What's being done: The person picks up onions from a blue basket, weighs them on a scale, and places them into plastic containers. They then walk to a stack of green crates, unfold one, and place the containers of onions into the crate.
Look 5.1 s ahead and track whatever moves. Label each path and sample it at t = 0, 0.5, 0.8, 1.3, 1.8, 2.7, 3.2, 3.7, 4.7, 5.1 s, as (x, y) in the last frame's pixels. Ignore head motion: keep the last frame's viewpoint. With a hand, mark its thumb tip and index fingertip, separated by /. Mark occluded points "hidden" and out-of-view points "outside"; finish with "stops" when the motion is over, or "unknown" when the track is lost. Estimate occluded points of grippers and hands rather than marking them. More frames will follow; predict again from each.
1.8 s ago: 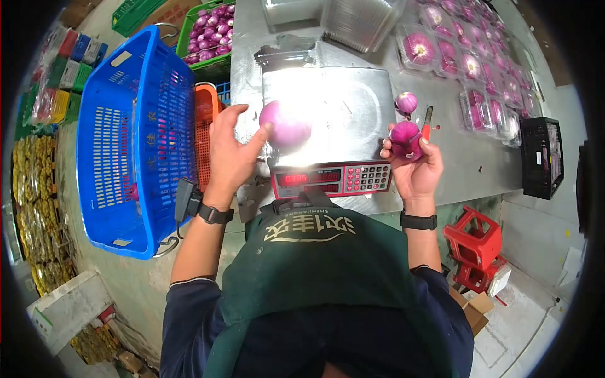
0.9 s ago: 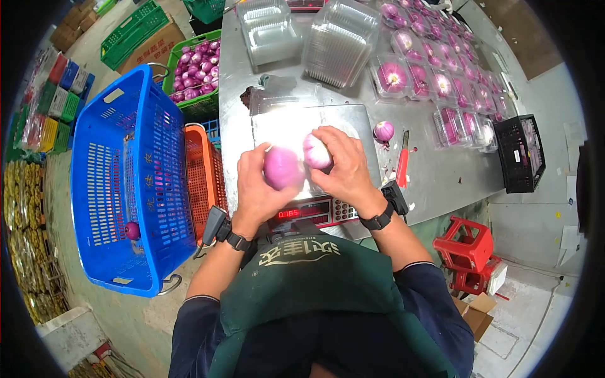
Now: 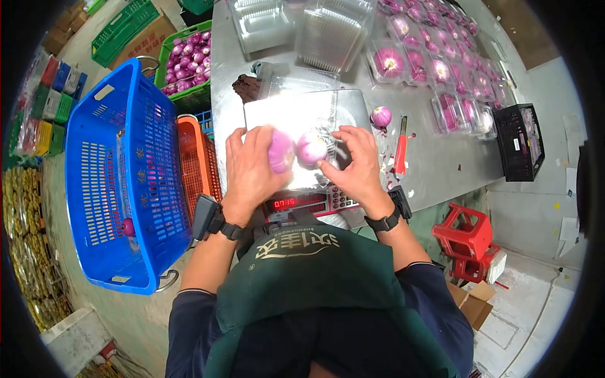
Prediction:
large red onion: (279, 151) (218, 138) (217, 146) (287, 160) (277, 157) (277, 157) (430, 115) (426, 97) (426, 97) hidden
medium red onion with a pale top: (312, 147) (310, 150) (310, 150) (317, 147) (316, 150) (316, 150) (438, 136) (445, 116) hidden hidden
small red onion: (380, 116) (380, 116) (380, 116) (380, 116) (380, 116) (380, 116) (380, 116) (381, 116) (230, 195) (162, 225)
clear plastic clamshell container: (298, 125) (298, 125) (298, 125) (298, 125) (303, 133) (361, 152) (426, 125) (428, 105) (428, 105) hidden
left hand: (284, 168)/(271, 123) (228, 150)/(197, 117) (215, 154)/(197, 123) (294, 177)/(286, 137) (256, 187)/(252, 177) (317, 167)/(315, 160) (350, 168)/(344, 161) (244, 162)/(239, 157) (214, 185)/(225, 163) (129, 226)/(133, 211)
right hand: (325, 164)/(337, 137) (330, 164)/(351, 130) (321, 165)/(337, 131) (317, 162)/(323, 137) (335, 104)/(341, 93) (387, 181)/(395, 161) (444, 133)/(432, 132) (390, 119)/(399, 105) (335, 15)/(337, 15) (329, 18)/(347, 20)

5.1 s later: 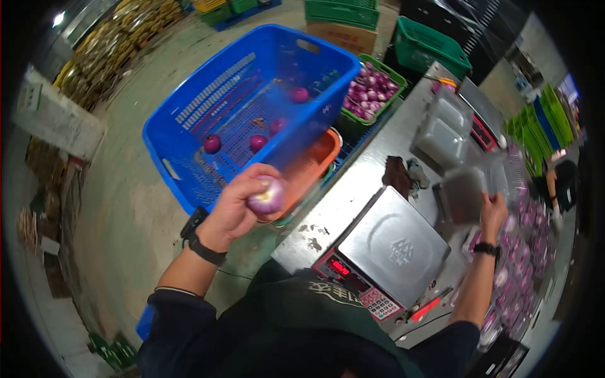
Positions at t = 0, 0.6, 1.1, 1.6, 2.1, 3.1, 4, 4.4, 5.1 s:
small red onion: (267, 195) (346, 231) (367, 228) (399, 249) (400, 237) (358, 240) (383, 283) (400, 285) (424, 287)
clear plastic clamshell container: (501, 180) (401, 235) (396, 231) stops
round red onion: hidden (312, 106) (312, 106) (322, 105) (297, 87) (206, 126) (351, 258) (393, 253) (387, 254)
dark red onion: (212, 144) (212, 144) (212, 144) (212, 144) (212, 144) (226, 118) (388, 257) (408, 266) (392, 262)
left hand: (264, 180)/(276, 172) (330, 221)/(342, 215) (219, 86)/(222, 83) (319, 115)/(319, 99) (301, 92)/(303, 85) (229, 119)/(232, 117) (386, 237)/(394, 242) (386, 276)/(407, 239) (377, 243)/(386, 223)
right hand: (485, 191)/(491, 202) (319, 258)/(350, 218) (345, 217)/(363, 201) (396, 230)/(406, 223) (395, 219)/(405, 212) (360, 219)/(361, 216) (382, 283)/(427, 264) (405, 288)/(436, 269) (418, 284)/(435, 269)

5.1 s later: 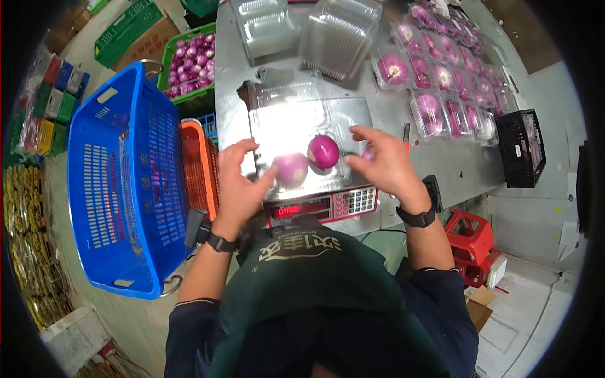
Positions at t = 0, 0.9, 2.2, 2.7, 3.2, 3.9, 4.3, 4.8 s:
small red onion: (369, 153) (333, 132) (310, 148) (310, 148) (310, 148) hidden hidden hidden
clear plastic clamshell container: (297, 142) (297, 142) (299, 143) (298, 166) (338, 168) (440, 185) (442, 185) hidden
left hand: (271, 170)/(257, 148) (296, 175)/(284, 157) (265, 190)/(255, 175) (260, 190)/(262, 197) (309, 194)/(303, 171) (353, 217)/(347, 209) (294, 250)/(288, 243) (206, 312)/(207, 305)
right hand: (349, 161)/(352, 132) (322, 142)/(328, 116) (331, 116)/(339, 102) (347, 196)/(356, 150) (386, 204)/(393, 183) (457, 192)/(463, 199) (455, 190)/(469, 189) (224, 306)/(219, 297)

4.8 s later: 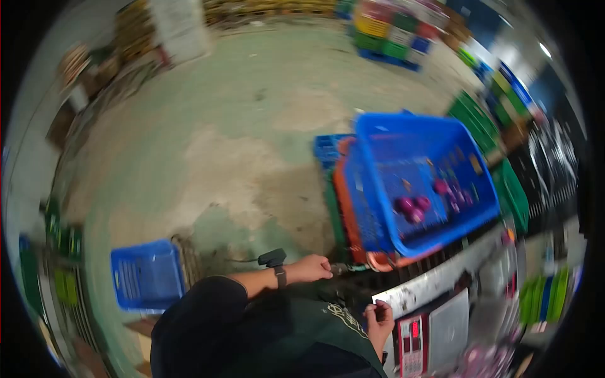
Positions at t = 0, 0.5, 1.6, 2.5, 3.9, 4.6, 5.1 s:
left hand: (332, 277)/(329, 272) (227, 262)/(229, 264) (209, 261)/(211, 266) (170, 181)/(173, 185) (224, 44)/(223, 46) (261, 24)/(260, 26) (276, 11)/(275, 12)
right hand: (368, 308)/(376, 302) (277, 233)/(278, 227) (227, 172)/(228, 169) (206, 121)/(204, 121) (259, 38)/(263, 41) (293, 16)/(295, 17) (305, 6)/(307, 8)

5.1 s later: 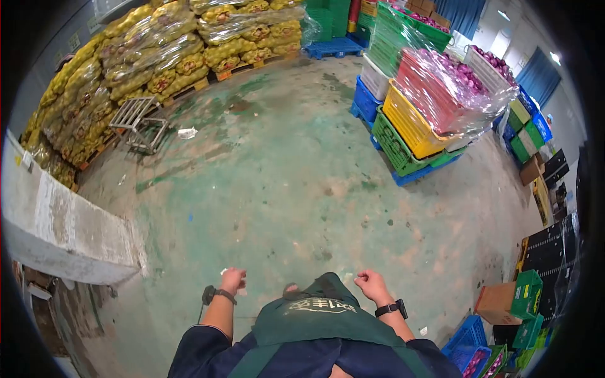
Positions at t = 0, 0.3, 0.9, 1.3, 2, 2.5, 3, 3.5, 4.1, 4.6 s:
left hand: (245, 271)/(243, 272) (256, 218)/(254, 220) (259, 127)/(258, 129) (254, 80)/(252, 81) (284, 55)/(283, 59) (288, 39)/(288, 42) (304, 25)/(303, 26) (315, 16)/(314, 18) (323, 7)/(321, 8) (307, 7)/(302, 7)
right hand: (355, 281)/(360, 276) (344, 210)/(347, 210) (324, 103)/(327, 104) (318, 74)/(320, 76) (329, 42)/(332, 44) (330, 38)/(333, 41) (334, 32)/(335, 34) (342, 27)/(343, 28) (340, 28)/(340, 29) (346, 25)/(346, 25)

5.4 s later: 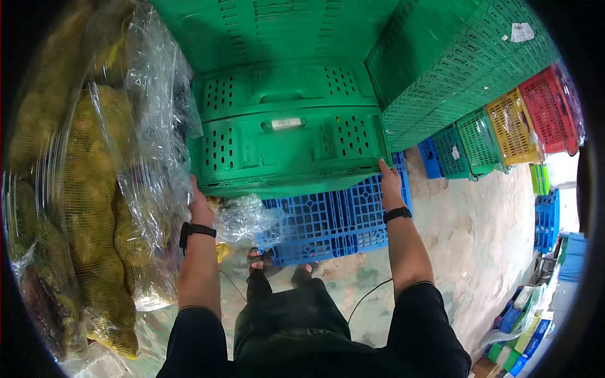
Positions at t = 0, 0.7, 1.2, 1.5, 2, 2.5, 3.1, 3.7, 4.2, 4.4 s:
stack of folded green crates: (288, 123) (287, 121) (288, 127) (297, 167) (297, 181) (319, 234) (307, 302) (275, 313) (210, 361) outside
left hand: (193, 175)/(202, 177) (190, 174)/(194, 173) (201, 197)/(206, 197) (229, 259)/(233, 251) (220, 262)/(226, 253) (200, 319)/(206, 303) (214, 354)/(222, 356) outside outside outside
right hand: (380, 160)/(384, 162) (382, 159)/(394, 158) (390, 157)/(396, 159) (404, 186)/(405, 185) (394, 205)/(385, 201) (403, 316)/(395, 301) (377, 340)/(369, 336) (283, 375)/(283, 364) outside outside

